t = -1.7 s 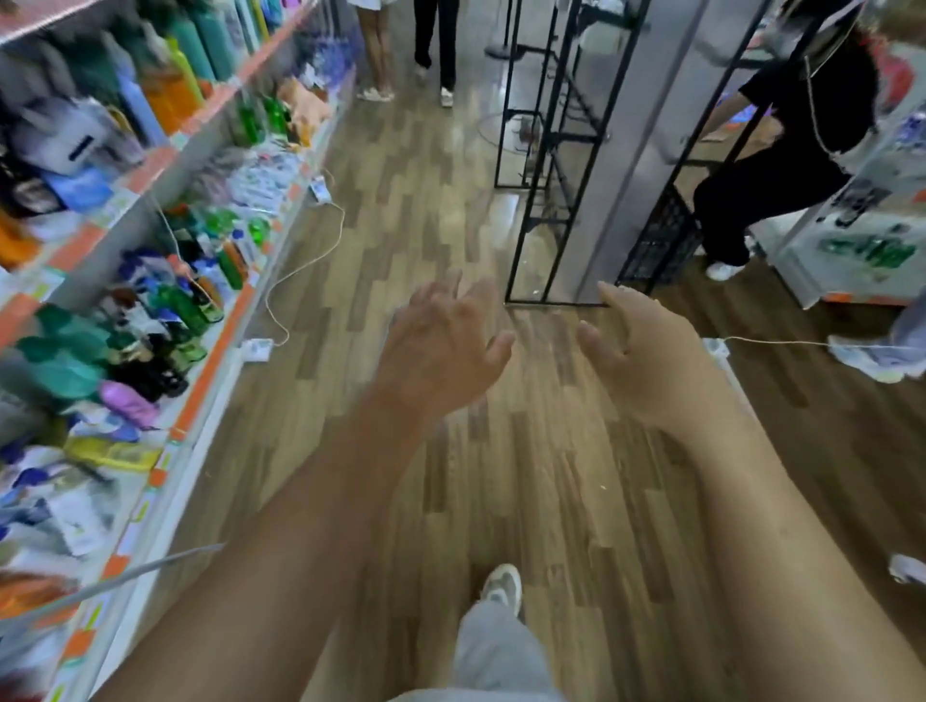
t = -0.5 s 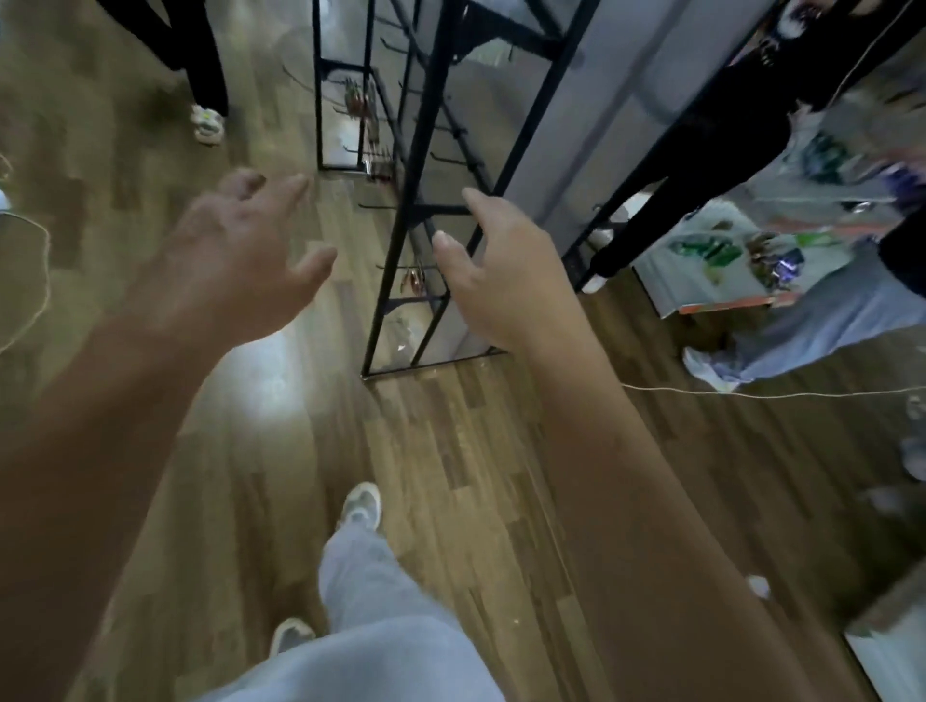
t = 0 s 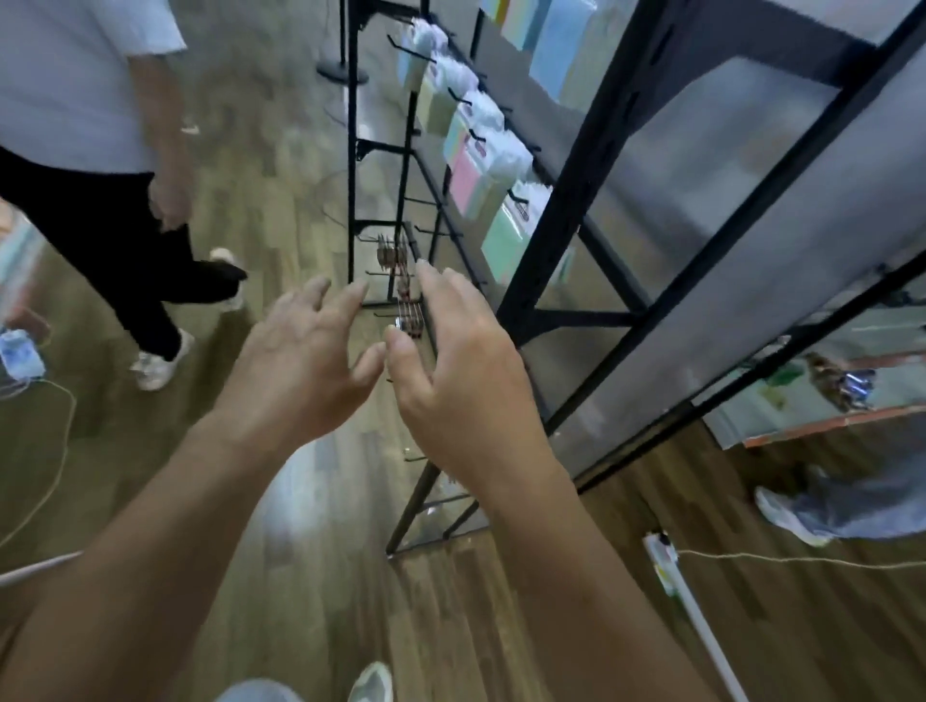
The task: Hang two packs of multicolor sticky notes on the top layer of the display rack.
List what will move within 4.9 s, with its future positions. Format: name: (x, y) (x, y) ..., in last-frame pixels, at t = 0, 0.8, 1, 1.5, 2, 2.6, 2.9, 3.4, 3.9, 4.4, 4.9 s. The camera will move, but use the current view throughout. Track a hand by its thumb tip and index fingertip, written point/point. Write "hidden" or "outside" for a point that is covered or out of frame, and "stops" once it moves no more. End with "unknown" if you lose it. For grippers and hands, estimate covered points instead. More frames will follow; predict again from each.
multicolor sticky note pack (pink, blue, green, yellow): hidden outside outside outside outside outside outside (374, 119) (338, 366) outside hidden
multicolor sticky note pack (pink, yellow, green, blue): hidden outside outside outside outside outside outside (333, 117) (210, 434) hidden hidden
left hand: (382, 343)/(361, 270) (406, 70)/(413, 57) (433, 34)/(440, 12) outside outside outside outside (378, 124)/(385, 93) (338, 359)/(352, 343) outside unknown
right hand: (391, 331)/(419, 260) (423, 66)/(460, 52) (456, 13)/outside outside outside/(534, 5) outside outside (330, 134)/(333, 117) (183, 445)/(214, 489) unknown

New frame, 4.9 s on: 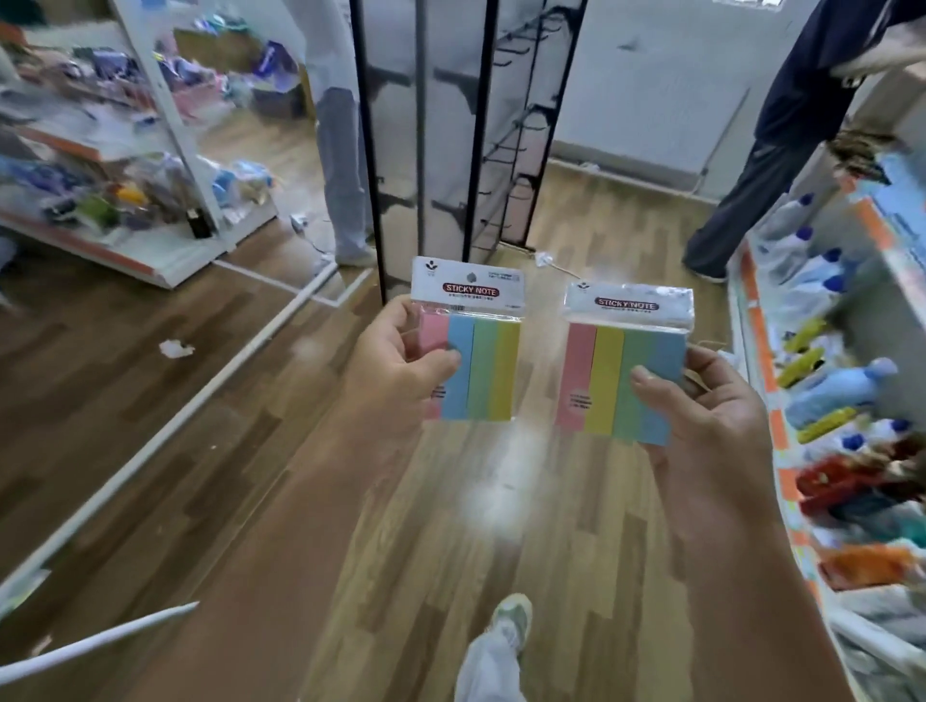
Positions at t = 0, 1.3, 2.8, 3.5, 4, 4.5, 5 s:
multicolor sticky note pack (pink, blue, green, yellow): (467, 340) outside outside outside outside hidden hidden
multicolor sticky note pack (pink, yellow, green, blue): (625, 362) (659, 8) outside outside hidden hidden hidden
left hand: (461, 356)/(455, 321) (600, 3)/outside outside outside (564, 21)/(552, 5) (605, 97)/(603, 95) (630, 141)/(634, 146)
right hand: (633, 372)/(648, 341) (657, 21)/outside outside outside (560, 8)/(548, 1) (589, 72)/(575, 69) (596, 128)/(578, 130)

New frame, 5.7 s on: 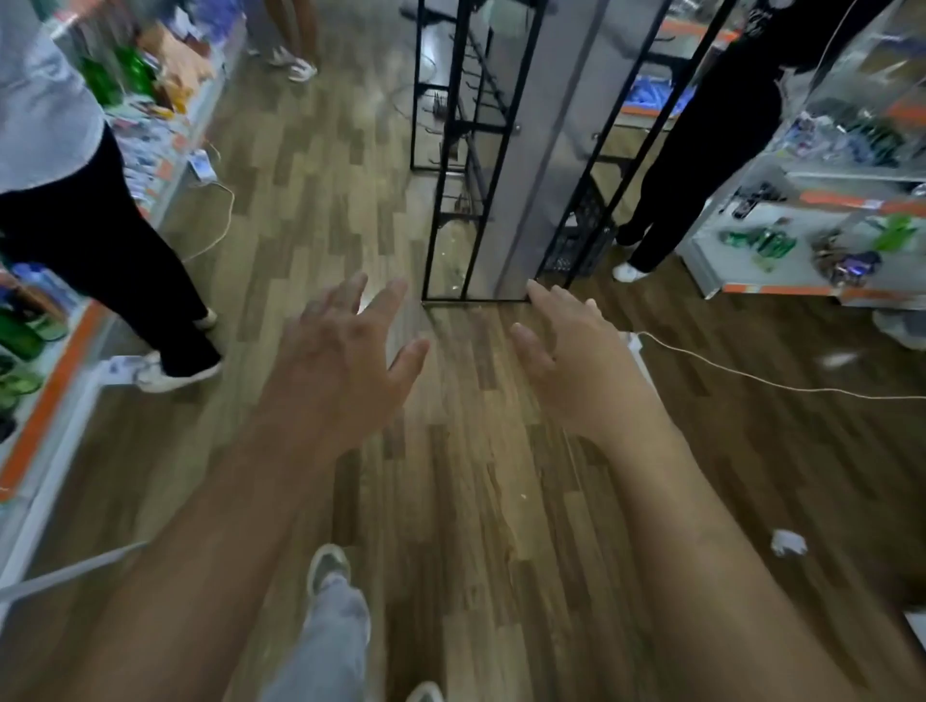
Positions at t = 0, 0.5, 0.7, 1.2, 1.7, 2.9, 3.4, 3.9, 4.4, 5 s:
left hand: (423, 339)/(396, 276) (368, 62)/(356, 25) (375, 31)/(368, 4) outside outside outside outside outside outside outside
right hand: (517, 323)/(529, 276) (452, 69)/(473, 48) (442, 26)/(460, 11) outside outside outside outside outside outside outside

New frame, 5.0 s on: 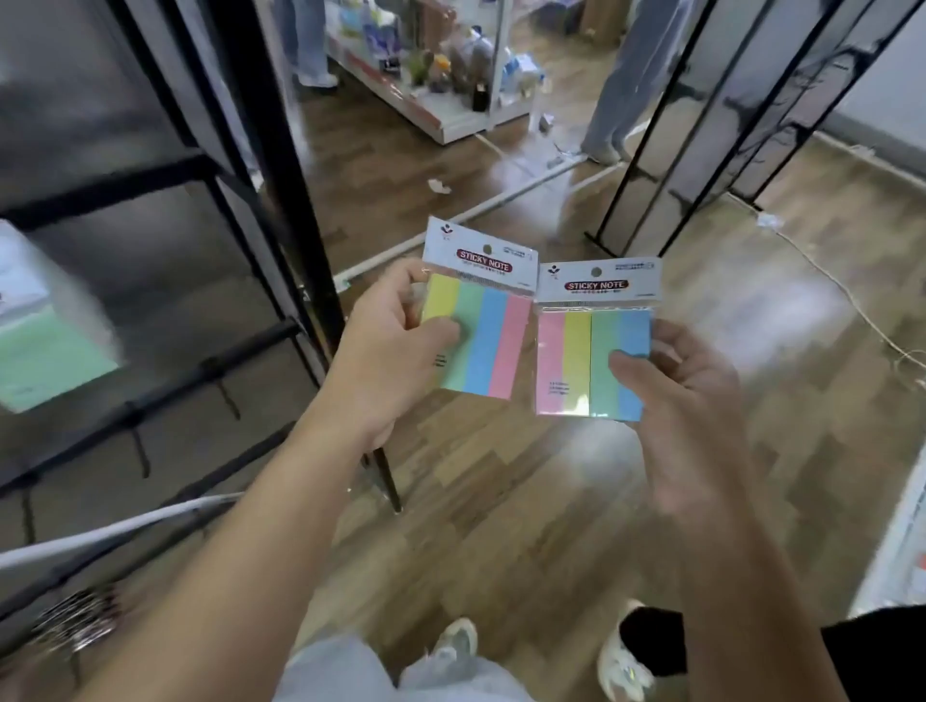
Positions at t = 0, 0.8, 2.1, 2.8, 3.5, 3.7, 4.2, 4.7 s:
multicolor sticky note pack (yellow, green, blue, pink): (477, 308) (742, 101) outside outside outside outside outside outside
multicolor sticky note pack (pink, yellow, green, blue): (595, 340) (857, 105) outside outside outside outside outside outside
left hand: (450, 328)/(465, 288) (752, 84)/(762, 57) outside outside outside outside outside outside
right hand: (603, 357)/(611, 321) (857, 122)/(879, 102) outside outside outside outside outside outside

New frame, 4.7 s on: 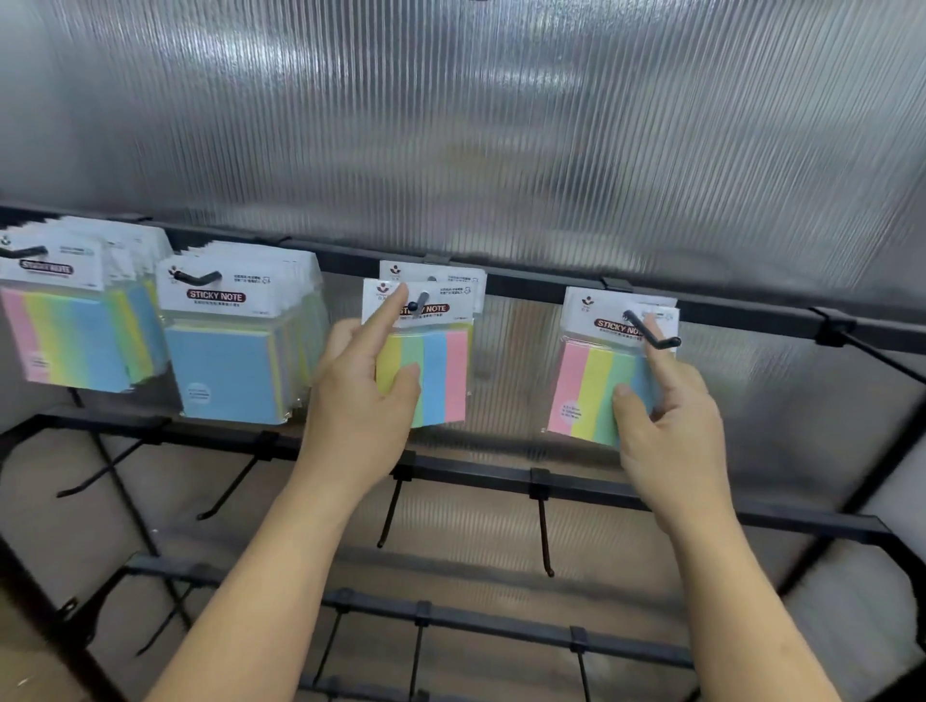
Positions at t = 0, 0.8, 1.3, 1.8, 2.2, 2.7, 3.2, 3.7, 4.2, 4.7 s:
multicolor sticky note pack (yellow, green, blue, pink): (422, 355) (437, 326) (437, 326) hidden hidden hidden hidden hidden hidden hidden
left hand: (403, 359)/(401, 277) (396, 386)/(386, 320) (81, 627)/(30, 551) outside outside outside outside outside outside outside
right hand: (627, 381)/(641, 317) (610, 401)/(638, 361) (199, 563)/(207, 508) outside outside outside outside outside outside outside

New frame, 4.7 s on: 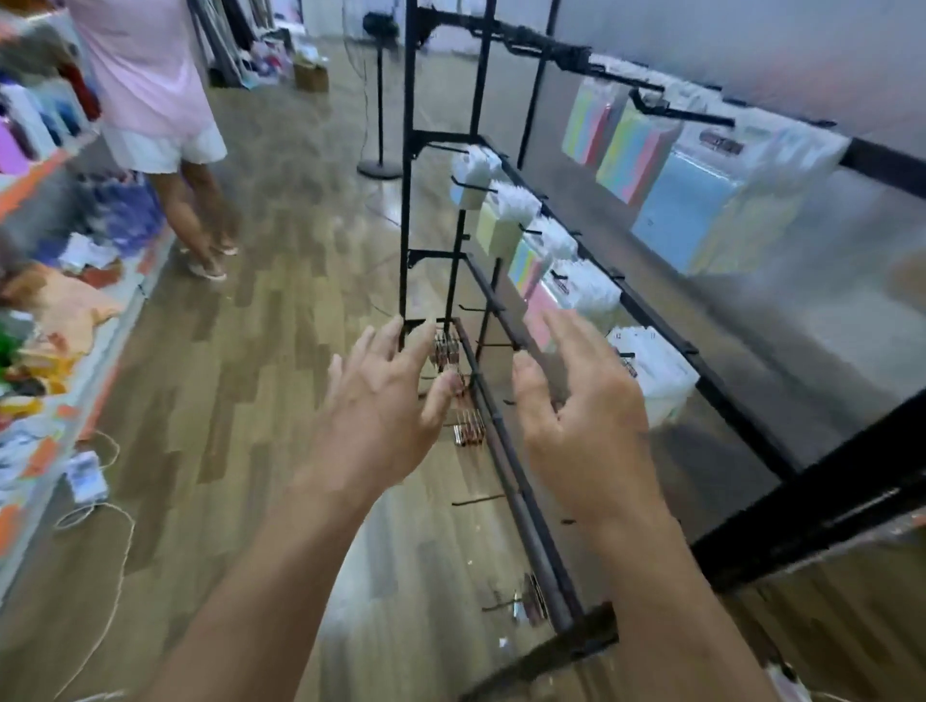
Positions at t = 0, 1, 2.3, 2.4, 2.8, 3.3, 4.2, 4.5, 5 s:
multicolor sticky note pack (green, yellow, blue, pink): (586, 116) (586, 116) (533, 99) (530, 102) (510, 95) (496, 84) (498, 408) outside hidden
multicolor sticky note pack (yellow, green, blue, pink): (631, 145) (631, 145) (609, 116) (598, 112) (573, 111) (502, 76) (440, 490) outside hidden
left hand: (450, 366)/(430, 310) (572, 135)/(571, 113) (528, 91)/(546, 84) (529, 96)/(540, 83) (510, 87)/(523, 62) (493, 81)/(506, 49) (504, 410)/(523, 403) (566, 696)/outside unknown
right hand: (522, 355)/(534, 312) (618, 167)/(669, 147) (606, 132)/(609, 122) (596, 123)/(600, 118) (572, 126)/(580, 101) (501, 97)/(494, 64) (431, 535)/(432, 513) outside unknown

